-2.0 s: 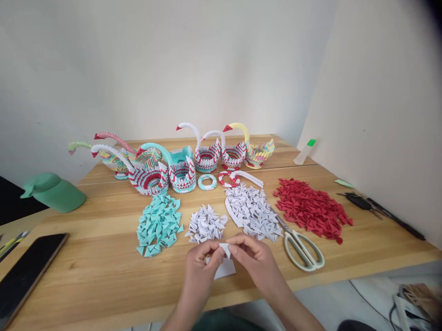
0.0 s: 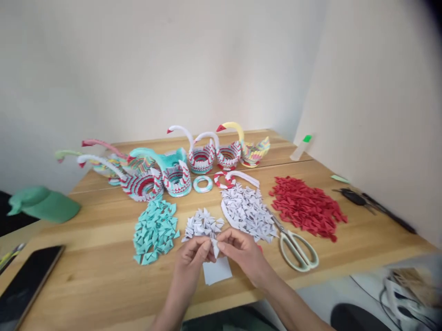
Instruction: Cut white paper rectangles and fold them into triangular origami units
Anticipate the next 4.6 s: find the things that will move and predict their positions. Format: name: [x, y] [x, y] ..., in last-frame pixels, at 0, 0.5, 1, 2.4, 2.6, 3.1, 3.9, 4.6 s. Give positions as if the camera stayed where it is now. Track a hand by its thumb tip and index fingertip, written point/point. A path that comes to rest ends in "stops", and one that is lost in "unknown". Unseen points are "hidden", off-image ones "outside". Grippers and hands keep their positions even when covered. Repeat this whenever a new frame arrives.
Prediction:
small folded white paper: [215, 247] [216, 247] [216, 250] [225, 250] [223, 250] [225, 247] [227, 252] [226, 252]
left hand: [211, 240]/[213, 251] [214, 240]/[213, 249] [213, 242]/[215, 252] [230, 251]/[224, 255] [225, 247]/[222, 252] [221, 251]/[228, 248] [224, 251]/[231, 254] [222, 253]/[224, 247]
right hand: [217, 242]/[218, 245] [217, 242]/[219, 249] [218, 245]/[219, 249] [227, 244]/[228, 251] [230, 248]/[225, 253] [230, 247]/[225, 244] [231, 248]/[230, 253] [237, 253]/[227, 256]

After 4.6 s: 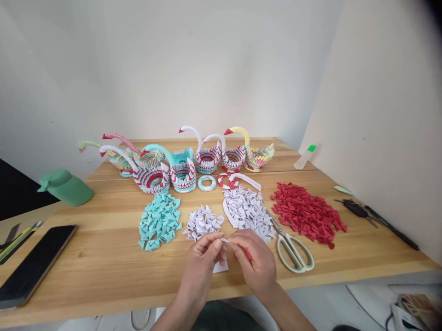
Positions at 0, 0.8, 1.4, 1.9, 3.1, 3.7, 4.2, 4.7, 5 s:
white-handled scissors: [289, 245] [286, 243] [252, 256] [243, 249] [238, 249] [237, 251] [235, 252] [233, 248] [231, 245]
small folded white paper: [225, 240] [217, 227] [211, 220] [208, 216] [202, 216] [204, 218] stops
left hand: [222, 239]/[224, 237] [216, 223]/[217, 221] [208, 213]/[210, 215] [207, 212]/[209, 213] [201, 211]/[205, 213] [203, 213]/[207, 215] [202, 212]/[205, 215] [201, 212]/[204, 215] [204, 215]/[206, 216]
right hand: [235, 242]/[226, 242] [290, 247]/[287, 239] [257, 262]/[243, 243] [249, 255]/[237, 240] [244, 257]/[233, 241] [243, 257]/[232, 243] [239, 258]/[228, 244] [239, 254]/[228, 243] [239, 253]/[226, 239]

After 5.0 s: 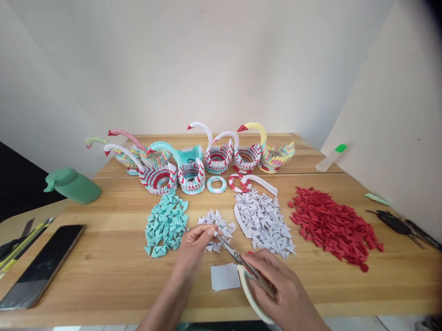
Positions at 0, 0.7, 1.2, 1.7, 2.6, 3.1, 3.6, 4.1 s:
white-handled scissors: [247, 268] [247, 268] [246, 269] [247, 267] [315, 258] [323, 266] stops
small folded white paper: [215, 233] [210, 228] [207, 227] [213, 232] [213, 230] [236, 259] [232, 251] [228, 244]
left hand: [215, 227]/[217, 227] [210, 224]/[214, 226] [206, 223]/[210, 225] [212, 225]/[216, 227] [211, 227]/[212, 225] [233, 251]/[233, 257] [236, 261]/[236, 265] [228, 247]/[230, 255]
right hand: [256, 276]/[241, 258] [254, 278]/[242, 263] [254, 278]/[242, 263] [255, 275]/[242, 259] [323, 270]/[318, 259] [247, 263]/[240, 257] [244, 252]/[239, 263] [230, 244]/[232, 254]

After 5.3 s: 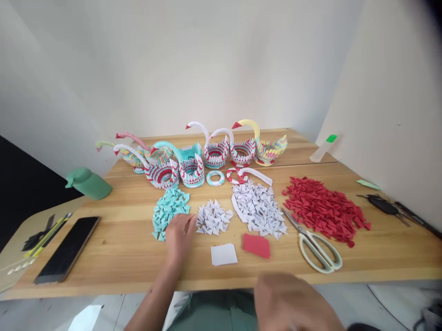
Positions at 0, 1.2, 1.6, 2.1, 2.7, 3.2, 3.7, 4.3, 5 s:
white paper rectangle: [224, 254] [228, 243] [226, 238] [227, 237] [228, 236] [224, 235] [224, 235] [224, 235] [228, 235]
left hand: [195, 216]/[197, 221] [221, 236]/[225, 233] [219, 230]/[218, 240] [227, 244]/[227, 238] [224, 235]/[222, 245] [225, 233]/[224, 244] [225, 232]/[223, 244] [225, 231]/[223, 245] [227, 233]/[226, 244]
right hand: [245, 301]/[239, 309] [234, 236]/[229, 241] [244, 235]/[234, 233] [238, 239]/[241, 245] [235, 234]/[233, 234] [234, 230]/[232, 239] [234, 230]/[234, 241] [234, 229]/[236, 241] [232, 233]/[232, 244]

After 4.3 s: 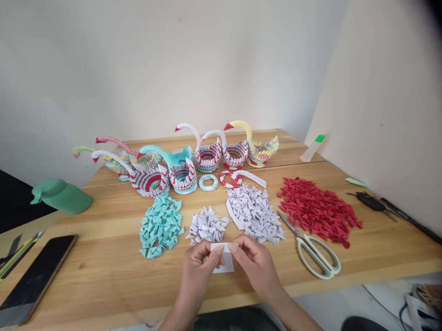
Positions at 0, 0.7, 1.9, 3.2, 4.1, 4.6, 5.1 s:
white paper rectangle: [220, 248] [225, 248] [226, 252] [225, 241] [226, 247] [232, 253] [234, 254]
left hand: [221, 245]/[220, 262] [224, 248]/[223, 260] [226, 247]/[225, 261] [222, 240]/[218, 250] [224, 246]/[225, 259] [231, 252]/[228, 266] [234, 257]/[232, 267]
right hand: [232, 243]/[234, 256] [230, 247]/[230, 259] [248, 247]/[243, 250] [265, 292]/[264, 303] [233, 250]/[234, 262] [232, 252]/[227, 236] [233, 243]/[231, 245]

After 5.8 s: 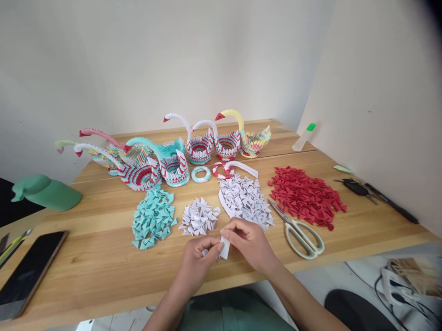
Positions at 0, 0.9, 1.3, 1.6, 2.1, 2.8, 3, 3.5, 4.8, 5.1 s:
white paper rectangle: [224, 246] [214, 225] [214, 225] [213, 226] [219, 234] [223, 239] [223, 238] [221, 238] [220, 246] [221, 237]
left hand: [224, 242]/[224, 257] [214, 226]/[212, 240] [213, 226]/[209, 243] [211, 225]/[207, 240] [217, 230]/[214, 244] [219, 241]/[224, 253] [218, 242]/[223, 254] [221, 239]/[222, 249] [220, 246]/[221, 260] [218, 238]/[221, 246]
right hand: [222, 230]/[226, 241] [218, 233]/[220, 249] [218, 235]/[219, 248] [219, 240]/[220, 252] [229, 234]/[220, 240] [226, 235]/[224, 233] [225, 235]/[218, 232] [225, 236]/[226, 237] [224, 243]/[224, 246] [224, 229]/[225, 237]

